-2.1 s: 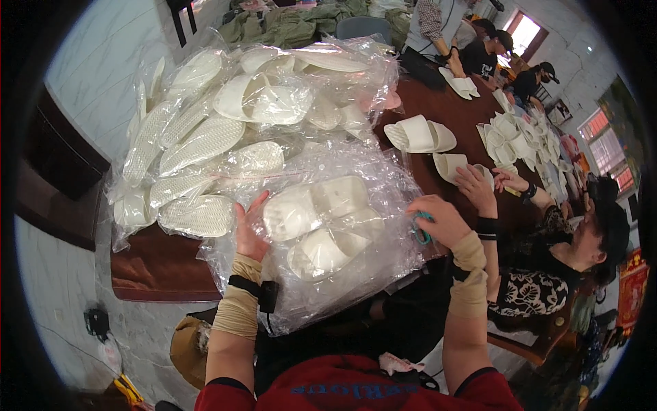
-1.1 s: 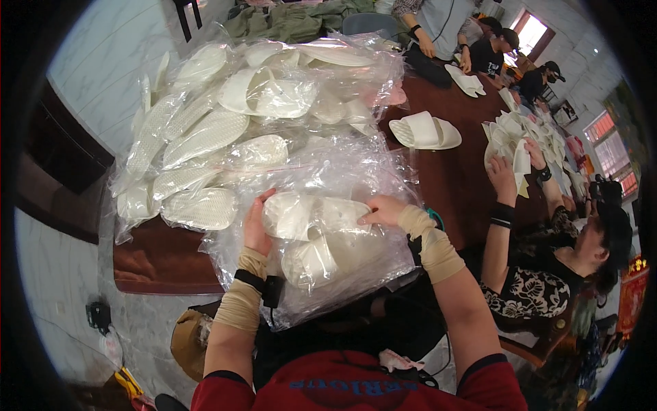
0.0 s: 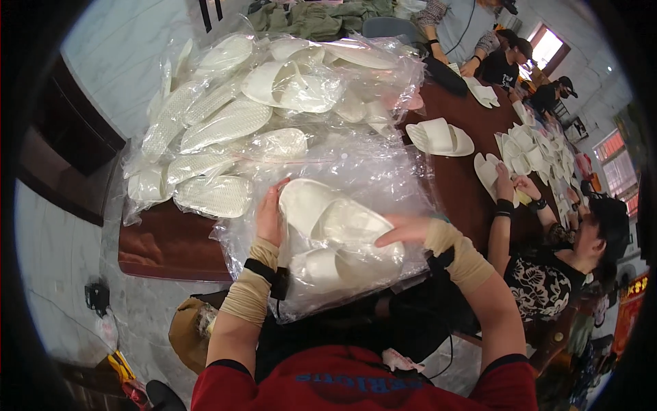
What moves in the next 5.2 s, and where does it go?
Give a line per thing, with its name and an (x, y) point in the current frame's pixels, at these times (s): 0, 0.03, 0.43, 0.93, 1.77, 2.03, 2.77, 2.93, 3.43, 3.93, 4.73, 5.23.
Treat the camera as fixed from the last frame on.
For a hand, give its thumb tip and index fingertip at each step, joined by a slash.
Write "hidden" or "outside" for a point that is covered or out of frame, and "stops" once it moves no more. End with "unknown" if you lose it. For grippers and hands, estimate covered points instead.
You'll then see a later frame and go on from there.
pair of white slippers: (339, 234) (342, 233) (344, 223) (322, 220) (351, 230) (438, 201) (484, 153) stops
pair of white slippers: (359, 54) (359, 54) (359, 54) (359, 54) (359, 54) (359, 54) (365, 50) (381, 52) (426, 142) (304, 194) (361, 249) (353, 251)
clear plastic bag: (344, 234) (346, 233) (342, 224) (326, 223) (330, 214) (330, 214) (330, 214) (330, 214) (330, 214) hidden hidden hidden
clear plastic bag: hidden hidden hidden hidden (381, 56) (381, 56) (385, 55) (396, 48) (439, 112) (328, 188) (367, 245) (360, 244)
left hand: (270, 187)/(287, 180) (270, 185)/(286, 177) (258, 208)/(254, 185) (264, 236)/(258, 209) (276, 240)/(266, 215) stops
right hand: (375, 247)/(363, 235) (378, 243)/(364, 226) (380, 226)/(372, 203) (352, 224)/(346, 197) (390, 216)/(386, 186) (464, 195)/(464, 176) (390, 68)/(390, 74) (430, 20)/(420, 25) outside (440, 121)/(420, 109) (426, 209)/(419, 186) (435, 189)/(430, 181)

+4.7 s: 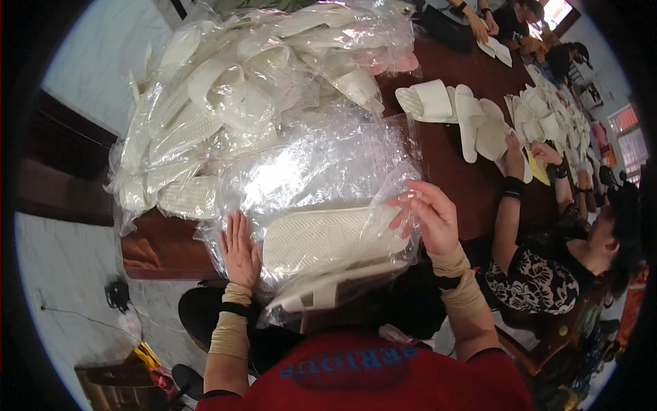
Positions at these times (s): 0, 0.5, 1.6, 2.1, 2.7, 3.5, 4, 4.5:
pair of white slippers: (337, 252) (332, 250) (299, 213) (309, 227) (313, 220) (316, 209) (393, 145) (433, 132)
clear plastic bag: (344, 247) (336, 251) (313, 219) (315, 229) (314, 225) (313, 225) (326, 216) (326, 216)
left hand: (256, 243)/(243, 217) (271, 297)/(264, 282) (233, 210)/(235, 214) (250, 226)/(254, 228) (249, 226)/(256, 227) (252, 229)/(238, 207) (264, 225)/(251, 202) (255, 228)/(243, 208)
right hand: (412, 204)/(405, 174) (425, 177)/(419, 167) (373, 194)/(368, 181) (363, 207)/(357, 192) (371, 196)/(359, 185) (371, 204)/(367, 178) (471, 203)/(484, 176) (491, 159)/(489, 153)

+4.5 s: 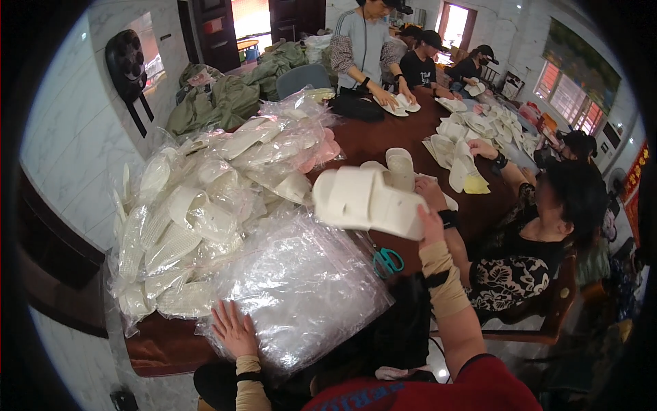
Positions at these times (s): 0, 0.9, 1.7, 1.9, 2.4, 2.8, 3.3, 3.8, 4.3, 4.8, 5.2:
pair of white slippers: (370, 201) (352, 177) stops
pair of white slippers: (269, 132) (295, 134) (271, 302) (272, 303) (274, 302) (276, 306) (284, 313) (280, 314) (297, 289) (342, 207) (302, 286)
clear plastic bag: hidden (301, 118) (288, 282) (286, 285) (281, 289) (289, 296) (292, 304) (286, 303) (292, 295) stops
right hand: (419, 204)/(418, 200) (318, 61)/(319, 58) (338, 195)/(333, 206) (333, 209)/(325, 217) (314, 244)/(311, 251) (338, 266)/(333, 268) (320, 305)/(301, 281) (318, 311)/(301, 284) (335, 276)/(328, 251) (405, 229)/(407, 192) (341, 260)/(337, 247)

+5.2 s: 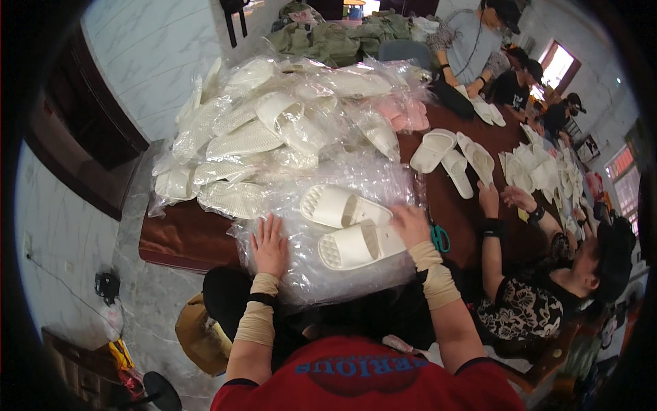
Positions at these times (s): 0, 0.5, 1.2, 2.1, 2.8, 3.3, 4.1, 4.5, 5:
pair of white slippers: (354, 226) (355, 226) (355, 226) (355, 226) (355, 226) (358, 232) (368, 190) (459, 141) (463, 163)
pair of white slippers: (293, 121) (293, 121) (293, 121) (293, 121) (293, 121) (293, 121) (293, 121) (293, 121) (300, 95)
teal-handled scissors: (438, 236) (430, 227) (417, 234) (401, 231) (428, 225) (443, 221) stops
clear plastic bag: hidden hidden hidden hidden hidden (297, 123) (297, 123) (297, 123) (316, 95)
left hand: (283, 240)/(278, 220) (322, 253)/(327, 244) (312, 241)/(310, 240) (263, 236)/(264, 233) (188, 317)/(174, 313) (310, 234)/(302, 211) (310, 240)/(299, 216) (312, 240)/(307, 222) unknown
right hand: (396, 220)/(398, 205) (431, 232)/(435, 219) (423, 235)/(408, 216) (404, 241)/(404, 217) (426, 206)/(425, 204) (371, 259)/(378, 243) (387, 229)/(390, 215) (440, 154)/(444, 139) (357, 74)/(353, 71)

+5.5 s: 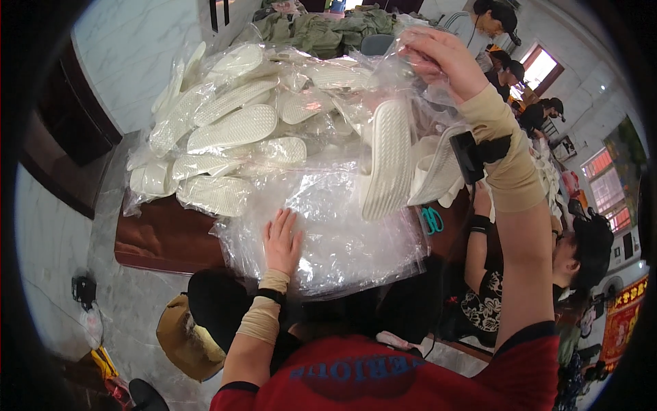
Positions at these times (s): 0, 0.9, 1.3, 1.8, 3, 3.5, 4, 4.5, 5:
pair of white slippers: (406, 162) (333, 253) (332, 255) (327, 245) (314, 238) (323, 228) (442, 163) (321, 229) (327, 229)
clear plastic bag: (406, 139) (340, 244) (338, 249) (333, 243) (321, 237) (323, 232) (330, 228) stops
left hand: (299, 234)/(294, 216) (275, 234)/(274, 217) (276, 233)/(281, 219) (271, 229)/(272, 213) (264, 236)/(249, 219) (266, 239)/(263, 218) (266, 238)/(264, 218) (264, 238)/(263, 218) (290, 243)/(291, 235)
right hand: (413, 36)/(404, 49) (413, 214)/(411, 212) (380, 256)/(380, 253) (371, 234)/(373, 228) (336, 240)/(325, 218) (338, 225)/(329, 218) (453, 186)/(455, 169) (351, 221)/(343, 211) (424, 210)/(424, 206)

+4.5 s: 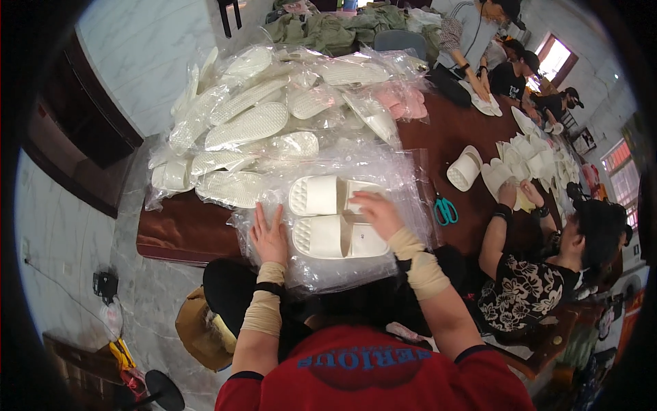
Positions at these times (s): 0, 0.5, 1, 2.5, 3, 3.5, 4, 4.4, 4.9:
teal-handled scissors: (443, 209) (439, 208) (435, 206) (390, 215) (392, 204) (388, 210) (386, 211) (392, 207) (426, 192)
left hand: (282, 226)/(281, 206) (305, 228)/(306, 220) (343, 240)/(342, 234) (346, 219)/(346, 219) (349, 224)/(347, 221) (350, 227)/(348, 226) (355, 226)/(355, 224) (362, 224)/(365, 219) (320, 217)/(330, 214)
right hand: (366, 207)/(358, 198) (442, 199)/(442, 196) (438, 196)/(441, 194) (388, 230)/(389, 209) (389, 219)/(392, 199) (387, 223)/(391, 206) (385, 224)/(388, 207) (387, 225)/(389, 201) (422, 201)/(427, 182)

